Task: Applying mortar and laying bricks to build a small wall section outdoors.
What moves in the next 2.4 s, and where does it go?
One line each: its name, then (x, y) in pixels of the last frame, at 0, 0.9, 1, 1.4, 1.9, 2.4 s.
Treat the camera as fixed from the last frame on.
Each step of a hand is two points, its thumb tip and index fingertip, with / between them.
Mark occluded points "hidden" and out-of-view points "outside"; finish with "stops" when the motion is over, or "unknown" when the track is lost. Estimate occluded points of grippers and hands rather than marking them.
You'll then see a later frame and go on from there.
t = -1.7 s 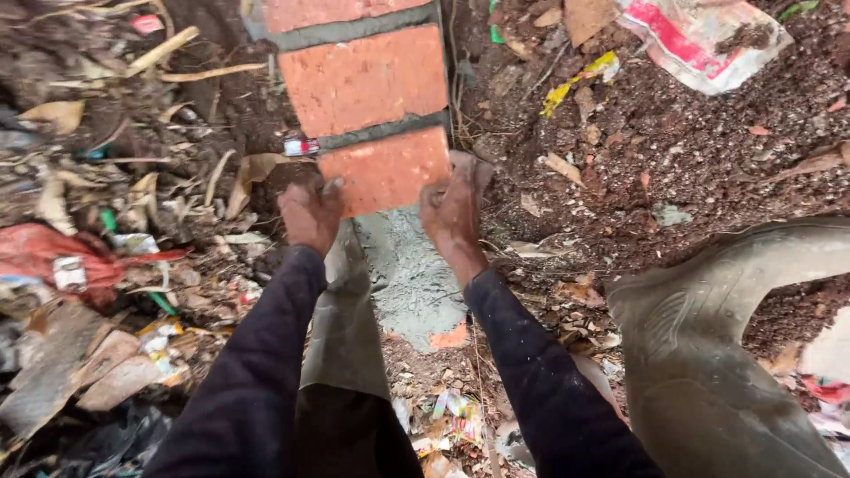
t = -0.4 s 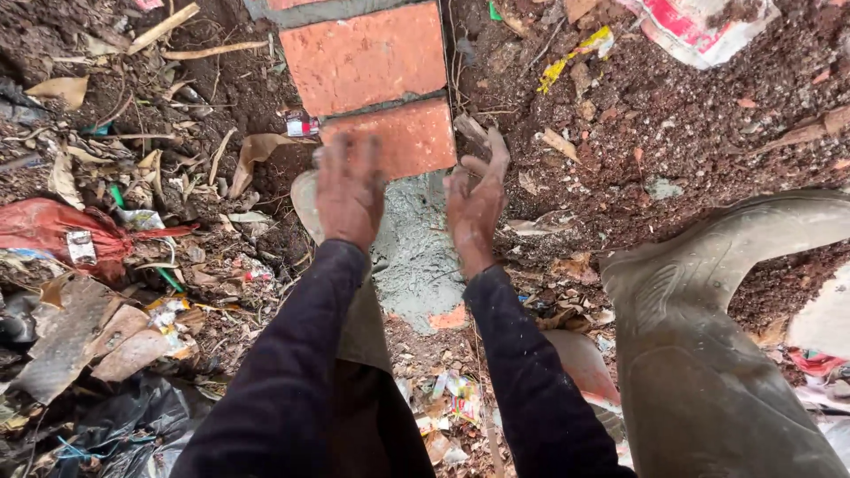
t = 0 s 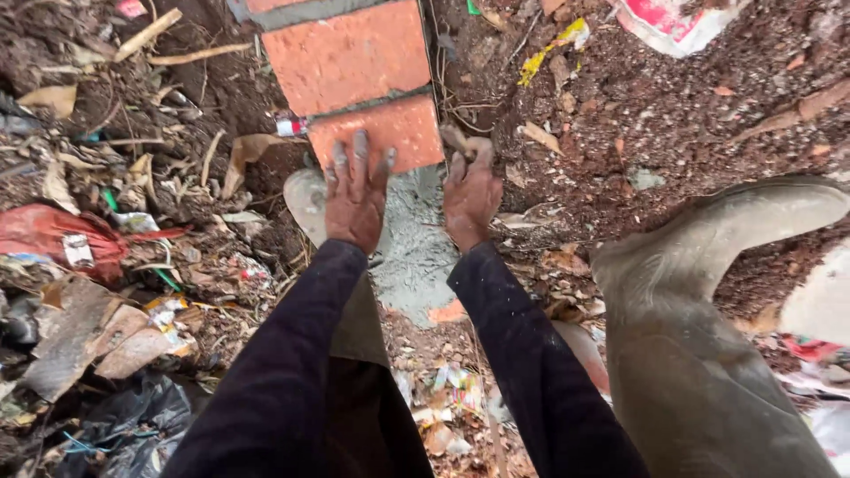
red clay brick: (376, 137) (381, 146) (370, 149) (368, 148) (335, 84) (335, 84)
left hand: (369, 189)/(389, 148) (382, 182)/(360, 144) (386, 178)/(366, 146) (378, 177)/(368, 148) (416, 213)/(392, 181) unknown
right hand: (482, 161)/(472, 147) (429, 168)/(452, 159) (432, 167)/(449, 154) (444, 175)/(453, 180) unknown

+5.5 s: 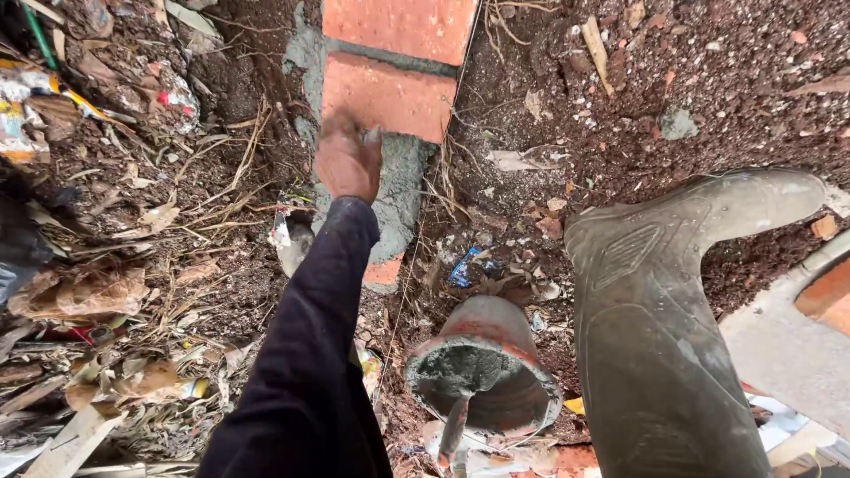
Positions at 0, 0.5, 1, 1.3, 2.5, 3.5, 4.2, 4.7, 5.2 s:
red clay brick: (388, 97) (378, 98) (371, 93) (370, 73) (331, 96) stops
speckled red clay brick: hidden hidden (585, 422) (371, 238) (370, 138) (360, 164) (360, 164) (359, 120) (373, 148)
left hand: (376, 131)/(352, 123) (382, 121)/(410, 75) (399, 137)/(424, 92) (399, 145)/(425, 105) (344, 134)/(331, 109) (343, 125)/(362, 72) (348, 146)/(348, 103) (332, 117)/(307, 96) (335, 139)/(315, 121)

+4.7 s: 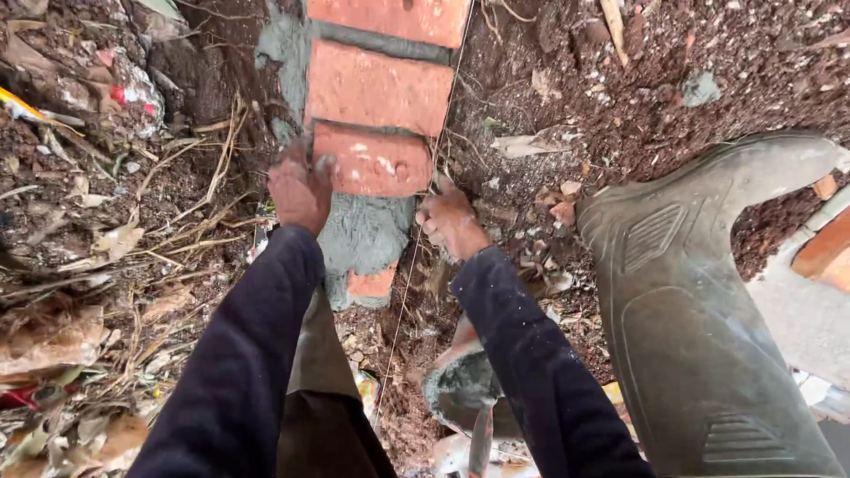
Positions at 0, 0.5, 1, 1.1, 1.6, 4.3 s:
speckled red clay brick: (372, 161) (378, 185) (811, 181) (811, 181) hidden hidden
left hand: (327, 156)/(299, 137) (328, 178)/(305, 161) (691, 125)/(722, 27) outside unknown
right hand: (428, 206)/(437, 174) (427, 227)/(414, 221) (783, 170)/(776, 190) outside outside unknown

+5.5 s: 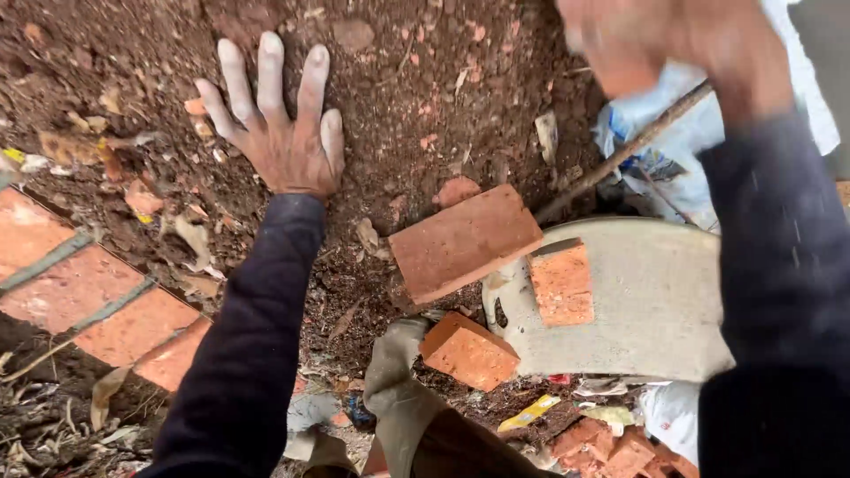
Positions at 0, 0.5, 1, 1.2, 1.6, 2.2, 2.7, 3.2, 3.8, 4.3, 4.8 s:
short red clay brick: outside outside outside outside (571, 37) (529, 210) (498, 333) hidden hidden hidden hidden
red clay brick: hidden hidden hidden hidden hidden outside (593, 101) hidden hidden hidden hidden
left hand: (334, 108)/(321, 50) (315, 96)/(294, 44) (316, 89)/(290, 41) (316, 95)/(293, 54) (320, 92)/(296, 43) (303, 116)/(286, 70) (269, 53)/outside (286, 70)/(266, 16) (285, 55)/outside (319, 97)/(291, 55) (314, 96)/(290, 56)
right hand: (600, 115)/outside (592, 320)/(605, 262) outside (617, 5)/outside (583, 94)/outside outside (706, 213)/(729, 83) (572, 121)/(577, 81) outside outside outside

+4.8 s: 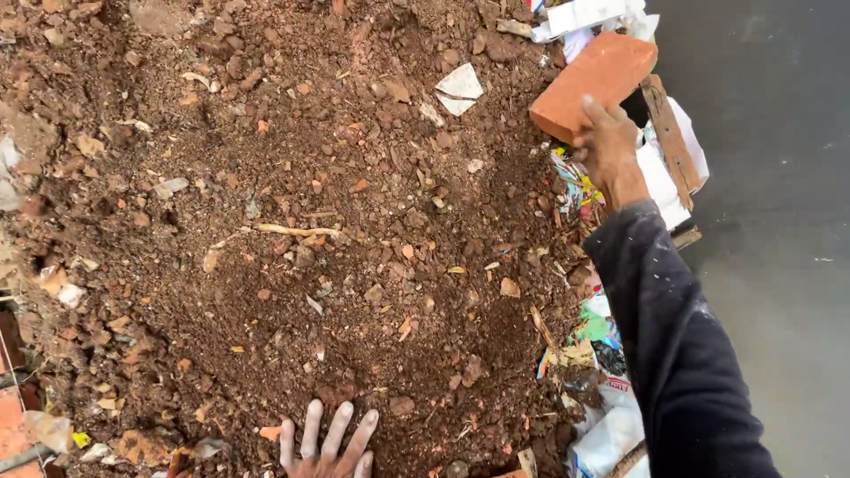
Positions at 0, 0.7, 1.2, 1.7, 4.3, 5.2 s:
smooth red clay brick: (594, 86) (583, 171) outside outside hidden outside
left hand: (372, 448)/(374, 415) (370, 426)/(374, 392) (397, 454)/(377, 420) outside unknown
right hand: (590, 96)/(601, 104) (587, 176)/(622, 158) unknown

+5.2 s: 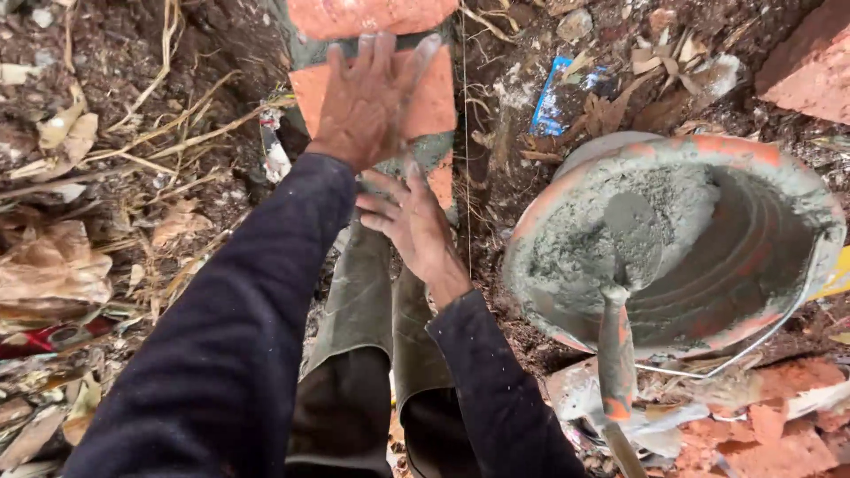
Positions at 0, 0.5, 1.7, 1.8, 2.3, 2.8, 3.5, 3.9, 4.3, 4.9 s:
smooth red clay brick: (375, 96) (369, 86) (378, 145) stops
orange mortar bucket: (671, 246) (671, 246) (671, 246) (671, 246) (646, 227) (645, 265) (567, 277) (481, 293) (270, 473) outside
mason's trowel: (615, 332) (615, 332) (621, 332) (616, 339) (633, 347) (646, 368) (613, 477) outside (434, 385) outside
left hand: (405, 148)/(431, 35) (389, 120)/(425, 27) (419, 240)/(418, 200) (390, 237)/(397, 188) (418, 295)/(415, 279) (535, 332)/(540, 328) (463, 371)/(464, 366) (390, 467)/(383, 451) outside outside
right hand: (423, 169)/(406, 157) (397, 188)/(389, 167) (601, 360)/(632, 349) (595, 361)/(624, 352) (633, 385)/(649, 373) (647, 405)/(638, 385) outside/(596, 472) outside (447, 427)/(438, 402) outside

